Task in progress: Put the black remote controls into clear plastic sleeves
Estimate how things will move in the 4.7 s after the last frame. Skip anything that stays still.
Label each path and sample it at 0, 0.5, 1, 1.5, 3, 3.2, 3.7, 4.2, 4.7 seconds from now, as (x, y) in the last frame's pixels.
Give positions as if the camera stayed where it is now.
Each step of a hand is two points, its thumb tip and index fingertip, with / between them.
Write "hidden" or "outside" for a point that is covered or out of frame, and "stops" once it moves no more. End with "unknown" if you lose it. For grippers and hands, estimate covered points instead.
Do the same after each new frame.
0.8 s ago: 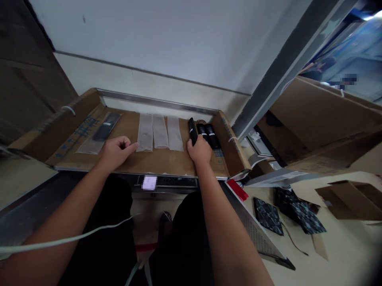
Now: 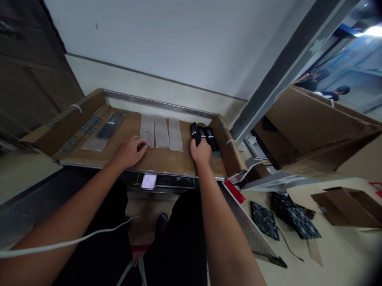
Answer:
black remote control: (196, 135) (195, 137) (166, 156) (165, 156) (157, 150) (156, 151) (159, 145) (179, 137) (184, 135)
clear plastic sleeve: (147, 131) (147, 131) (147, 129) (148, 130) (142, 124) (141, 125) (138, 124) (138, 127) (140, 129)
left hand: (146, 146)/(147, 146) (145, 143)/(143, 145) (145, 142)/(144, 143) (146, 144)/(147, 144) (135, 137)/(137, 136) (136, 137)/(138, 136) (137, 138)/(137, 135) (137, 139)/(139, 138) (150, 148)/(148, 148)
right hand: (195, 140)/(198, 142) (197, 141)/(196, 146) (177, 161)/(178, 168) (175, 158)/(176, 165) (164, 158)/(163, 160) (163, 159)/(162, 161) (168, 153)/(165, 155) (179, 148)/(179, 151) (177, 150)/(180, 148)

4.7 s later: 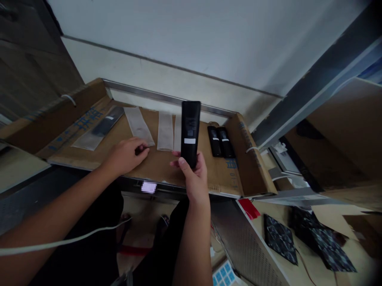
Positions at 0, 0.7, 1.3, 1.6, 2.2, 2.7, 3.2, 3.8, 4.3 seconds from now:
black remote control: (190, 137) (178, 145) (162, 152) (167, 151) (162, 163) (162, 167) stops
left hand: (149, 150)/(147, 150) (150, 143)/(149, 146) (146, 143)/(144, 144) (148, 140)/(147, 142) (144, 140)/(150, 138) (142, 144)/(152, 143) (139, 150)/(154, 145) (140, 142)/(145, 136) (140, 143)/(147, 139)
right hand: (179, 157)/(183, 154) (170, 156)/(173, 160) (159, 170)/(162, 159) (153, 155)/(161, 151) (148, 151)/(151, 151) (146, 156)/(151, 144) (144, 159)/(152, 144) (142, 160)/(149, 150) (144, 155)/(153, 145)

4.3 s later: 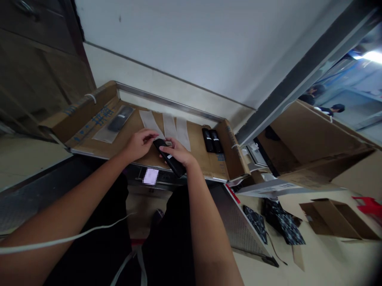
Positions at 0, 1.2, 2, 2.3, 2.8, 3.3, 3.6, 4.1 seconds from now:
black remote control: (169, 157) (171, 158) (164, 151) (164, 148) (152, 133) (154, 133) (157, 138) (169, 160)
clear plastic sleeve: (151, 125) (158, 127) (151, 123) (159, 124) (146, 113) (149, 121) (153, 127) (166, 133)
left hand: (155, 138)/(159, 135) (156, 141)/(161, 140) (157, 142)/(160, 138) (156, 141)/(158, 140) (144, 132)/(147, 133) (147, 140)/(150, 143) (149, 145)/(151, 147) (163, 166)/(166, 170)
right hand: (159, 147)/(163, 141) (161, 144)/(169, 144) (161, 133)/(167, 140) (164, 132)/(170, 140) (150, 119)/(155, 126) (155, 135)/(156, 135) (154, 145)/(159, 140) (173, 161)/(175, 166)

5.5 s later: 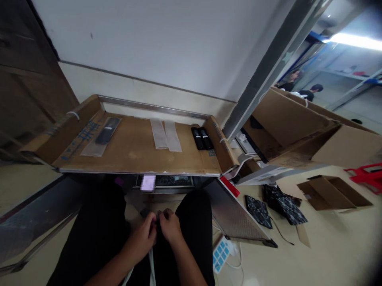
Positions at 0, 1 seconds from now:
black remote control: (152, 224) (156, 214)
clear plastic sleeve: (136, 207) (148, 197)

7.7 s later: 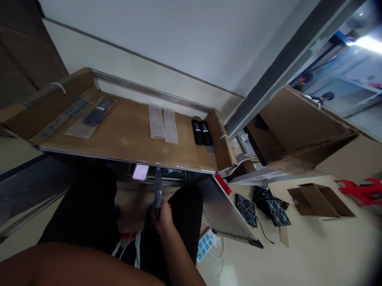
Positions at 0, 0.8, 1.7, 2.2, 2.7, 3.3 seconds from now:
black remote control: (158, 193) (156, 192) (156, 206) (152, 211) stops
clear plastic sleeve: (158, 182) (157, 181) (159, 195) (154, 200) (154, 198) (154, 201)
right hand: (162, 193)/(157, 200) (161, 192)/(153, 200) (159, 204)/(148, 209) (159, 208)/(148, 214) (159, 205)/(150, 213) (158, 204)/(150, 210)

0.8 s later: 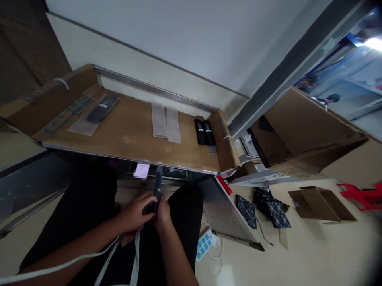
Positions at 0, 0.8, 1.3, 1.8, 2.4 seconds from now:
black remote control: (157, 191) (157, 205) (153, 210) stops
clear plastic sleeve: (158, 180) (160, 194) (156, 199) (155, 197) (155, 200)
left hand: (152, 213)/(159, 203) (153, 218)/(153, 210) (152, 215)/(149, 215) (153, 211)/(151, 213) (149, 208)/(152, 210)
right hand: (162, 191)/(154, 199) (160, 203)/(149, 208) (160, 207)/(149, 213) (160, 204)/(151, 212) (159, 203)/(152, 209)

